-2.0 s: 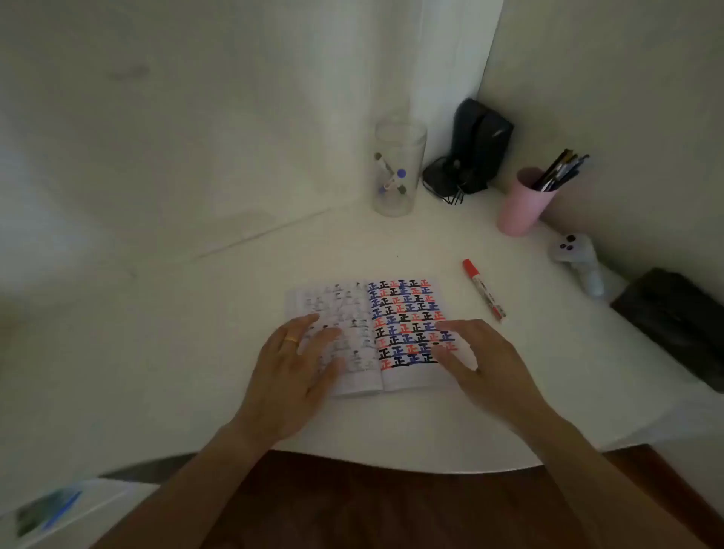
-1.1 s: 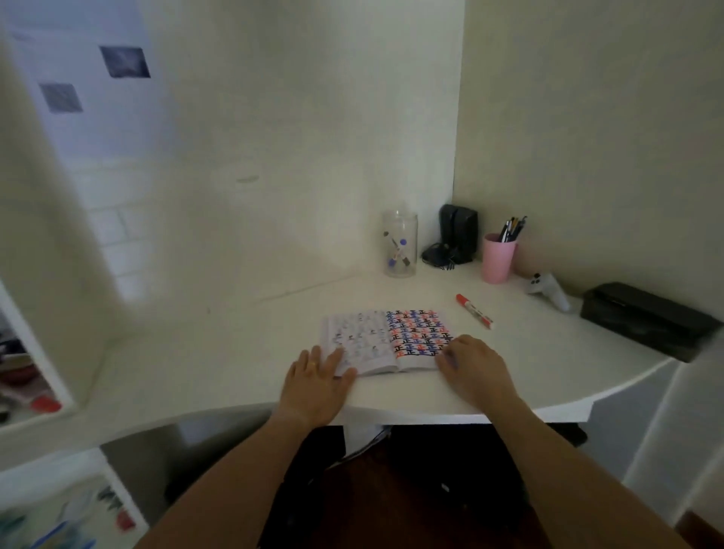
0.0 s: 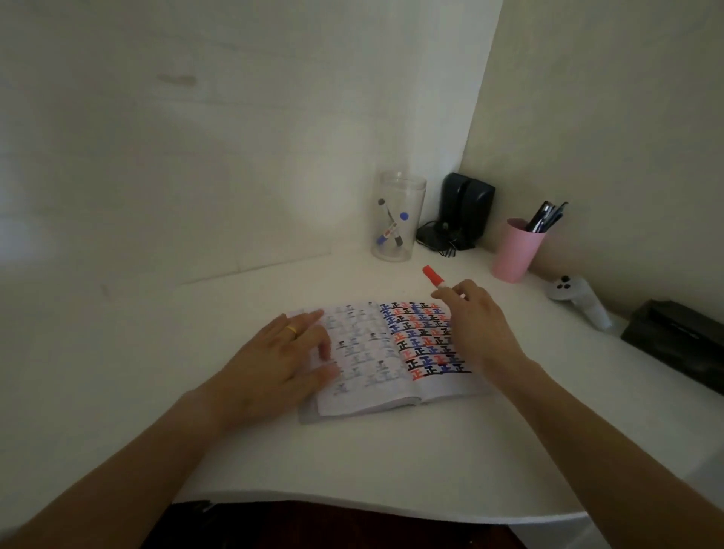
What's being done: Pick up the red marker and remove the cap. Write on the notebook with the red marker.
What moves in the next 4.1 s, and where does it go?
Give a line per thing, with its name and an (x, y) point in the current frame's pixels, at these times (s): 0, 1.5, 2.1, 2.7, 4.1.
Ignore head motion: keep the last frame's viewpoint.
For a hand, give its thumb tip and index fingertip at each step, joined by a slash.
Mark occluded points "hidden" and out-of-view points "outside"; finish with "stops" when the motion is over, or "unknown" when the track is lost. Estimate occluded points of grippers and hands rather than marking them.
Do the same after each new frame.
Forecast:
open notebook: (391, 357) (362, 347) stops
red marker with white barrel: (449, 292) (362, 282) (378, 277) (348, 312) (371, 311)
red marker cap: (432, 275) (329, 309) (270, 289) (281, 292) (290, 296)
left hand: (340, 366)/(328, 355) (320, 302)/(305, 332) (278, 282)/(255, 307) (295, 302)/(272, 307) (298, 320)/(284, 311)
right hand: (452, 318)/(434, 286) (329, 286)/(323, 300) (354, 277)/(350, 278) (325, 311)/(320, 310) (348, 318)/(344, 318)

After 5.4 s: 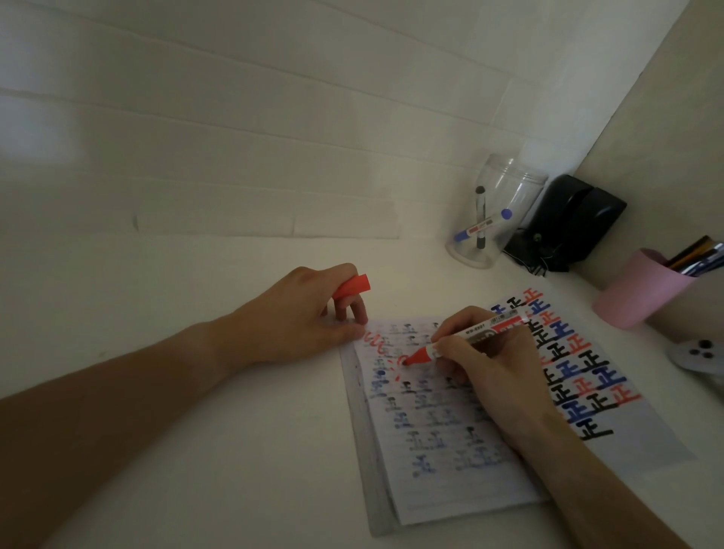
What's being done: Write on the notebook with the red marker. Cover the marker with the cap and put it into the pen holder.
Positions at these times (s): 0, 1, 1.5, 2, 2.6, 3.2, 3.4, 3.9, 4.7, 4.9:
red marker with white barrel: (466, 338) (480, 344) (489, 323) (487, 328) (496, 328) (496, 333) (499, 325) (507, 326) (490, 305) (470, 306)
red marker cap: (353, 286) (354, 286) (351, 286) (350, 286) (351, 286) (350, 285) (350, 285) (350, 284) (360, 287) (369, 299)
left hand: (365, 328)/(350, 308) (365, 330)/(350, 309) (364, 328)/(349, 308) (363, 328)/(350, 308) (362, 329)/(348, 308) (363, 330)/(351, 310) (363, 329)/(350, 310) (362, 330)/(346, 310) (355, 285)/(352, 318) (362, 292)/(362, 320)
right hand: (439, 343)/(437, 349) (445, 349)/(451, 359) (464, 323)/(459, 324) (460, 330)/(455, 338) (471, 329)/(466, 338) (466, 335)/(466, 347) (470, 326)/(465, 335) (483, 324)/(478, 333) (488, 299)/(473, 290) (472, 304)/(455, 292)

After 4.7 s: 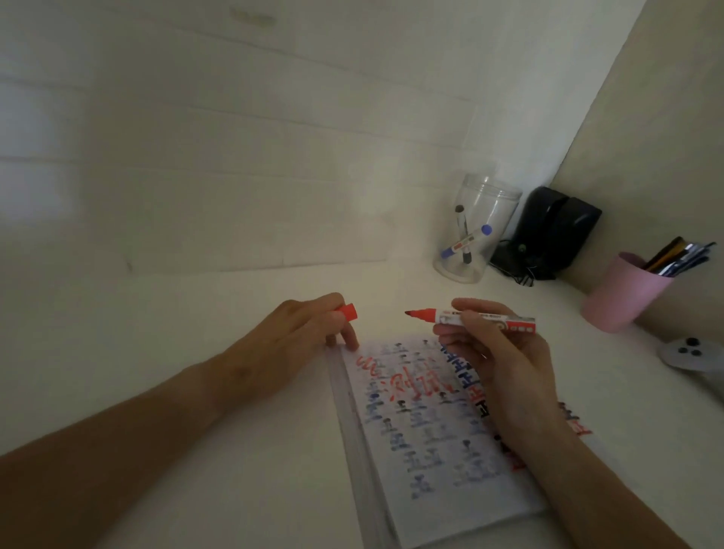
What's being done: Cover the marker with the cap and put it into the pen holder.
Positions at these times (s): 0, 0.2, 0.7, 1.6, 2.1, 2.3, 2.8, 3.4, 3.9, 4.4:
red marker with white barrel: (473, 320) (453, 323) (441, 331) (426, 342) (409, 365) (427, 323) (515, 162) (472, 241) stops
red marker cap: (346, 312) (356, 323) (354, 333) (366, 320) (411, 305) (444, 273) (541, 138) (471, 212) stops
left hand: (341, 312)/(339, 344) (347, 318)/(350, 344) (367, 330)/(362, 337) (379, 325)/(377, 334) (364, 314)/(368, 314) (347, 312)/(349, 314) (345, 302)/(346, 303) (349, 305)/(345, 302) (370, 406)/(362, 358) (374, 443)/(361, 393)
right hand: (467, 315)/(454, 308) (450, 323)/(435, 311) (438, 325)/(419, 316) (441, 353)/(420, 335) (405, 355)/(411, 285) (431, 298)/(446, 259) (532, 150)/(547, 128) (492, 182)/(497, 181) (533, 423)/(537, 399) (528, 461)/(523, 448)

